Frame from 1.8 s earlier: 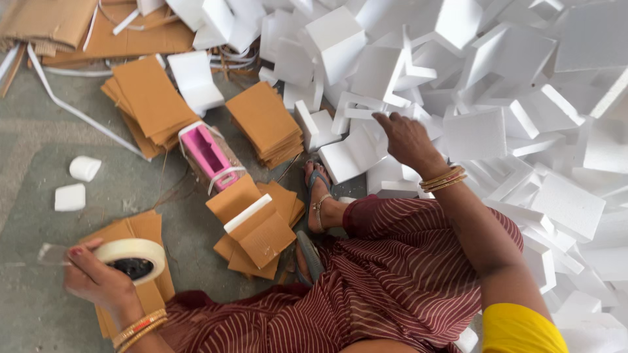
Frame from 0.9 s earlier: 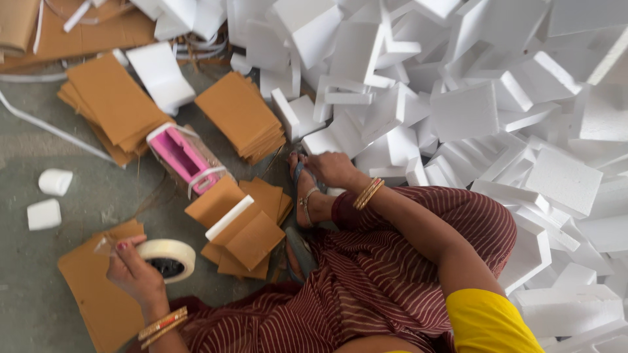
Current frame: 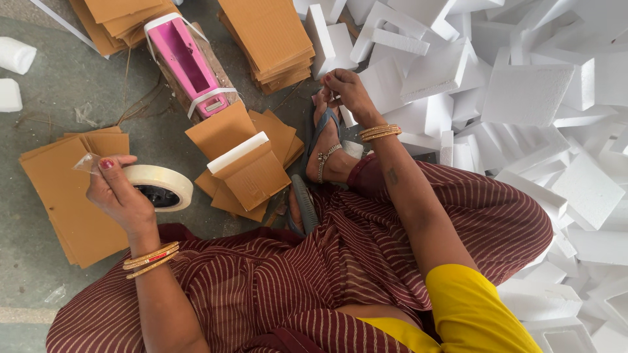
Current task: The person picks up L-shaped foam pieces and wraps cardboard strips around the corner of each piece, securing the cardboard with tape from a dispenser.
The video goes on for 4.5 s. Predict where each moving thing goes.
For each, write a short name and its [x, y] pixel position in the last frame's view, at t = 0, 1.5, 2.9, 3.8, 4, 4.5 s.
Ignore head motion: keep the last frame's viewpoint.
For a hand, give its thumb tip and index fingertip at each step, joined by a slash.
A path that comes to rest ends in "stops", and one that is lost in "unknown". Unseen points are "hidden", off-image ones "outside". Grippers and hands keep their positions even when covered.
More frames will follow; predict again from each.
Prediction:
roll of clear tape: [157, 188] [160, 185] [156, 189] [163, 189] [172, 186] [177, 197]
left hand: [103, 160]/[131, 162] [106, 160]/[135, 161] [100, 166]/[131, 165] [109, 163]/[139, 164] [116, 163]/[147, 161] [129, 174]/[165, 163]
right hand: [326, 76]/[323, 85] [311, 102]/[328, 93] [328, 84]/[326, 88] [314, 79]/[328, 77] [281, 115]/[277, 103] [203, 199]/[190, 188]

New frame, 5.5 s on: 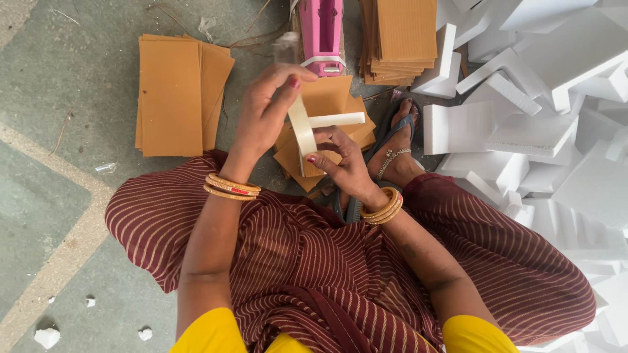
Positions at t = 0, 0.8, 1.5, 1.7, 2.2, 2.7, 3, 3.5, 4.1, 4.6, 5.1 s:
roll of clear tape: [300, 126] [337, 19] [336, 20] [338, 21] [342, 33] [338, 26] [334, 15] [337, 15] [333, 17] [330, 27] [333, 23]
left hand: [295, 79]/[311, 79] outside outside outside outside outside outside outside outside outside outside
right hand: [309, 158]/[308, 141] [332, 46]/[340, 30] [334, 48]/[340, 34] [339, 56]/[343, 39] [349, 50]/[362, 34] [338, 63]/[347, 52] [335, 48]/[340, 37] [335, 46]/[340, 34] [329, 46]/[340, 32] [332, 44]/[343, 26] [330, 39]/[336, 34]

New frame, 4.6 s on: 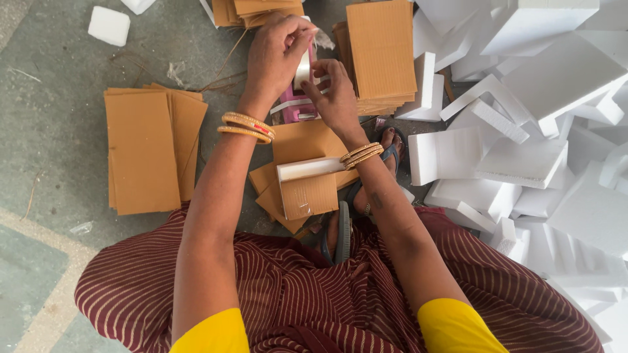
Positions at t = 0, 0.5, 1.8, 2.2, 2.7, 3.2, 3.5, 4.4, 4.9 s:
left hand: [311, 33]/[310, 30] [309, 48]/[315, 41] [310, 122]/[310, 118] [309, 135]/[310, 129] [309, 136]/[307, 132] [304, 136]/[303, 134] [299, 131]/[300, 128] [298, 138]/[300, 131] [300, 164]/[299, 150]
right hand: [306, 85]/[316, 67] [304, 79]/[310, 73] [311, 93]/[310, 99] [316, 104]/[324, 107] [308, 119]/[313, 129] [306, 120]/[310, 128] [305, 118]/[308, 126] [304, 121]/[313, 126] [336, 143]/[330, 138]

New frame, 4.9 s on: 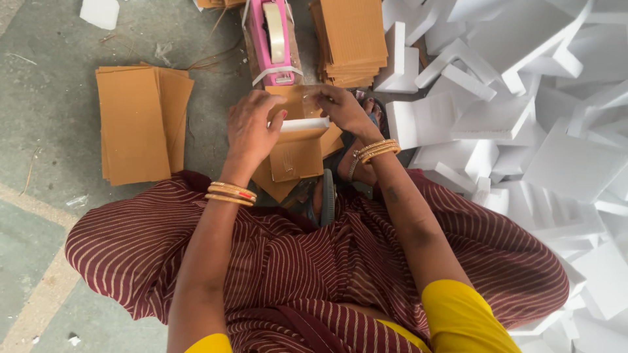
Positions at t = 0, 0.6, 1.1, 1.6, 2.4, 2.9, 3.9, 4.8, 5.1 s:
L-shaped foam piece with cardboard wrap: [297, 132] [296, 121] [300, 119] [298, 119] [298, 120] [296, 120] stops
bare white L-shaped foam piece: [420, 121] [420, 121] [422, 116] [420, 114] [421, 107] [424, 101] [425, 96] [422, 95] [428, 92]
left hand: [283, 115]/[281, 101] [313, 117]/[311, 95] [311, 121]/[311, 101] [320, 122]/[321, 106] [319, 127]/[318, 112] [317, 126]/[318, 111] [326, 122]/[326, 106] [369, 99]/[367, 99] [368, 90]/[369, 88]
right hand: [319, 102]/[314, 99] [399, 116]/[386, 84] [390, 125]/[388, 102] [394, 116]/[388, 103] [380, 111]/[381, 93] [380, 104]/[376, 95] [388, 105]/[383, 86] [392, 98]/[394, 87] [387, 96]/[384, 86]

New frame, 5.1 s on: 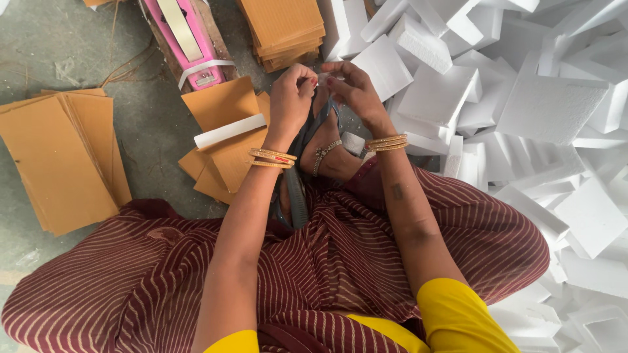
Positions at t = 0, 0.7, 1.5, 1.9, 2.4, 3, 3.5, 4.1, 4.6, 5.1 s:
left hand: [311, 81]/[311, 79] [312, 89]/[311, 85] [305, 181]/[305, 167] [230, 143]/[164, 93] [227, 132]/[209, 115] [227, 134]/[209, 115] [233, 134]/[211, 116] [234, 129]/[213, 115] stops
right hand: [334, 83]/[329, 71] [335, 77]/[335, 74] [288, 118]/[289, 84] [257, 127]/[257, 80] [258, 124]/[260, 99] [252, 129]/[254, 106] [249, 130]/[254, 109] [242, 54]/[237, 53] [239, 103]/[241, 108] [243, 123]/[249, 125]

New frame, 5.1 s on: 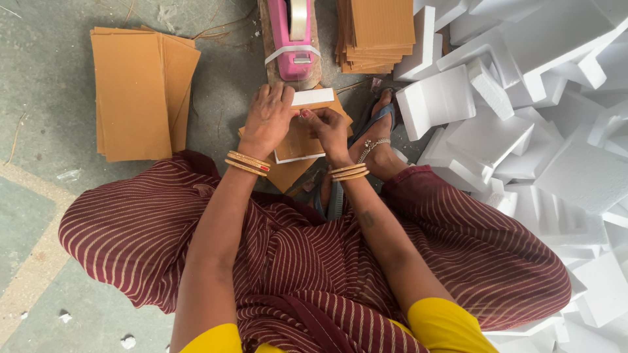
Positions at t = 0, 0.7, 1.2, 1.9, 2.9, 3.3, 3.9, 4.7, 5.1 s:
L-shaped foam piece with cardboard wrap: [302, 118] [305, 121] [304, 120] [303, 126] [306, 124] [309, 117] [307, 122] [304, 82] [302, 106]
left hand: [297, 113]/[288, 97] [286, 113]/[286, 98] [286, 111]/[285, 95] [285, 119]/[284, 102] [295, 113]/[297, 95] [296, 111]/[294, 93] [291, 116]/[293, 99] [284, 104]/[264, 89] [294, 120]/[274, 79]
right hand: [307, 113]/[309, 117] [320, 82]/[326, 54] [300, 74]/[314, 43] [298, 77]/[309, 46] [333, 95]/[339, 75] [306, 111]/[335, 71] [308, 123]/[326, 91] [326, 114]/[345, 81] [323, 130]/[327, 101]

